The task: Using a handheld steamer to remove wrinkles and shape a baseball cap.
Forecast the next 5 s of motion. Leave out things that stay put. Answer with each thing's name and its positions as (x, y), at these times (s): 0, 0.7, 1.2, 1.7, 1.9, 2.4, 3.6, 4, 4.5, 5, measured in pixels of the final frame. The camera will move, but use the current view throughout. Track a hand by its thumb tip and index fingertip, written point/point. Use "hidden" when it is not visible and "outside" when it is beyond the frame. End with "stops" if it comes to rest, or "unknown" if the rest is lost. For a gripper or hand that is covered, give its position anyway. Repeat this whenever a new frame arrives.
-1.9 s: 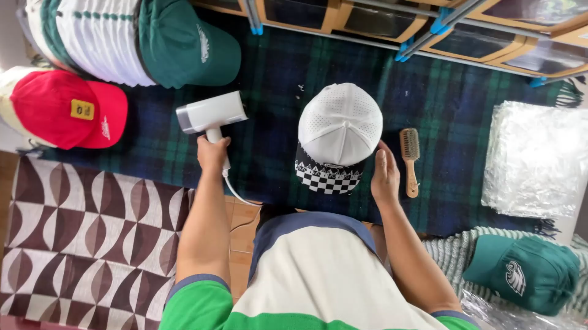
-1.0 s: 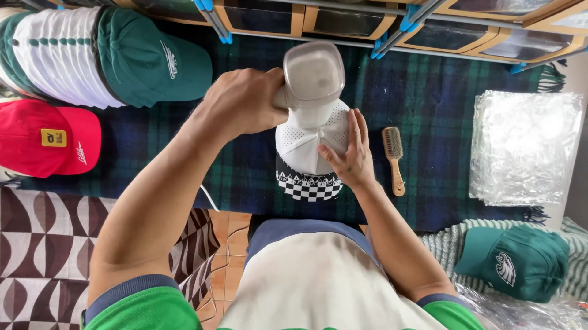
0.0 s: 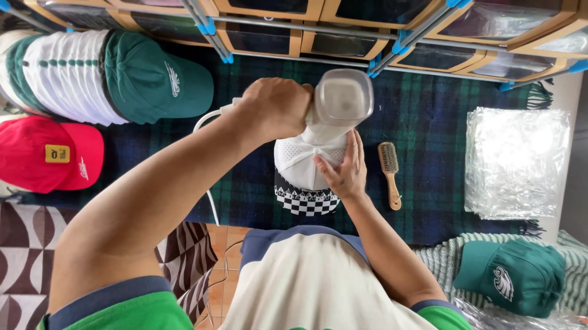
white handheld steamer: (338, 105) (316, 106) (320, 104) (318, 76) (273, 82) (263, 99) (305, 104) (280, 81) (262, 97) (317, 78)
left hand: (298, 121)/(298, 111) (277, 125)/(278, 111) (277, 126)/(278, 123) (294, 100)/(290, 94) (256, 105)/(249, 103) (255, 122)/(247, 122) (273, 129)/(267, 115) (264, 103)/(258, 97) (254, 119)/(248, 121) (295, 108)/(286, 100)
right hand: (315, 159)/(351, 128) (315, 158)/(350, 128) (317, 157)/(351, 129) (332, 151)/(351, 126) (334, 133)/(345, 120) (340, 134)/(345, 122) (340, 132)/(345, 124) stops

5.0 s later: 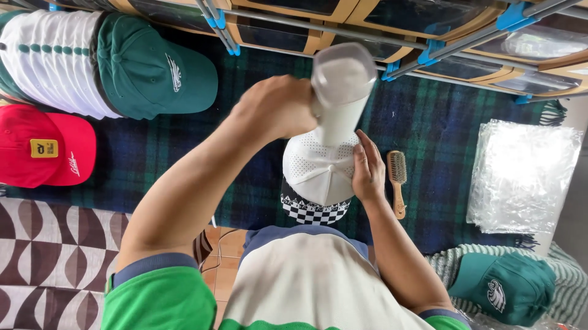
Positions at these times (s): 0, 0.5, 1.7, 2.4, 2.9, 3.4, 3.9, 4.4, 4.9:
white handheld steamer: (341, 93) (305, 142) (247, 171) (244, 163) (301, 155) (308, 146) (347, 124) (248, 152) (255, 132)
left hand: (315, 123)/(304, 111) (279, 171)/(268, 148) (257, 188)/(253, 185) (255, 182)/(249, 182) (280, 185)/(264, 160) (285, 178)/(269, 155) (310, 151)/(305, 132) (248, 172)/(245, 166) (250, 156)/(250, 142)

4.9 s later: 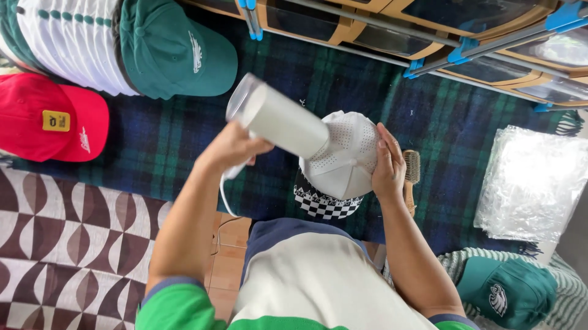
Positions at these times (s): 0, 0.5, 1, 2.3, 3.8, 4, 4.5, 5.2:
white handheld steamer: (277, 120) (271, 116) (304, 174) (394, 136) (415, 166) (404, 114) (407, 149) (425, 171)
left hand: (270, 144)/(270, 131) (265, 136)/(253, 144) (311, 202)/(307, 182) (345, 106)/(346, 106) (334, 144)/(328, 122) stops
right hand: (383, 143)/(379, 126) (381, 144)/(377, 127) (310, 243)/(322, 208) (401, 178)/(416, 152) (415, 197)/(423, 188) (408, 150)/(415, 130) (418, 165)/(405, 167) (416, 200)/(423, 203)

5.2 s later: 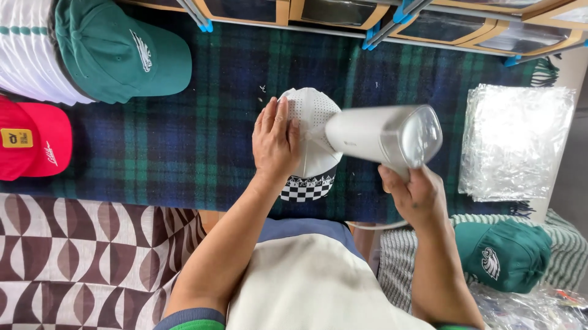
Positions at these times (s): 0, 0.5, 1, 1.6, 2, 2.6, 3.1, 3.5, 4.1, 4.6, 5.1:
white handheld steamer: (384, 137) (357, 106) (340, 99) (329, 95) (361, 97) (362, 104) (348, 95) (319, 63) (374, 97) (397, 114) (364, 122)
left hand: (294, 121)/(285, 99) (296, 119)/(284, 96) (295, 121)/(282, 97) (291, 133)/(258, 103) (286, 131)/(258, 103) (285, 131)/(263, 102) (287, 134)/(257, 103) (288, 131)/(265, 102) (294, 126)/(269, 100) stops
right hand: (378, 167)/(388, 169) (358, 144)/(370, 124) (340, 141)/(358, 113) (348, 131)/(356, 95) (384, 133)/(388, 111) (379, 144)/(383, 116) (371, 131)/(371, 99) (342, 105)/(345, 74) (391, 107)/(382, 117) (401, 140)/(394, 132) (362, 154)/(376, 143)

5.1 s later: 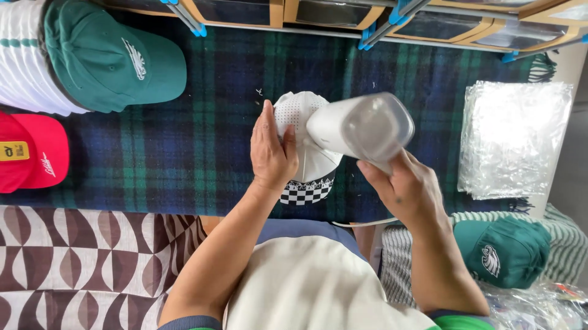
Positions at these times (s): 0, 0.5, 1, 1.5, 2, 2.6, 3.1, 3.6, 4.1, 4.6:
white handheld steamer: (361, 128) (354, 59) (379, 144) (387, 151) (366, 129) (368, 74) (392, 156) (391, 136) (264, 164) (269, 187)
left hand: (291, 128)/(268, 104) (290, 129)/(267, 105) (288, 128)/(264, 103) (287, 127)/(263, 101) (289, 128)/(265, 103) (286, 128)/(262, 103) (285, 127)/(276, 106) (261, 147)/(251, 125) (264, 205)/(275, 194) (272, 211)/(265, 186)
right hand: (360, 161)/(374, 149) (368, 83)/(369, 73) (384, 162)/(374, 161) (384, 180)/(393, 199) (365, 166)/(383, 149) (381, 95)/(381, 95) (393, 179)/(387, 173) (381, 173)/(398, 168) (300, 208)/(300, 198) (297, 107)/(294, 88)

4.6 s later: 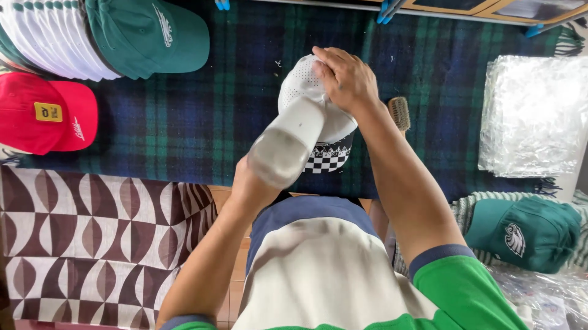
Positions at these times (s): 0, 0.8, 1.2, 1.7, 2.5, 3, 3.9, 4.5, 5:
white handheld steamer: (288, 142) (282, 172) (285, 174) (305, 123) (291, 144) (247, 114) (319, 41) (366, 41) (342, 46)
left hand: (292, 166)/(285, 142) (286, 190)/(272, 176) (288, 189)/(273, 166) (296, 149)/(291, 127) (299, 172)/(271, 149) (253, 130)/(253, 133) (309, 83)/(282, 61) (326, 71)/(320, 52) (307, 71)/(296, 58)
right hand: (318, 63)/(315, 48) (323, 63)/(319, 50) (323, 66)/(320, 52) (320, 63)/(317, 50) (322, 64)/(318, 51) (324, 60)/(320, 50) (353, 63)/(341, 69) (351, 96)/(355, 92) (354, 62)/(344, 66)

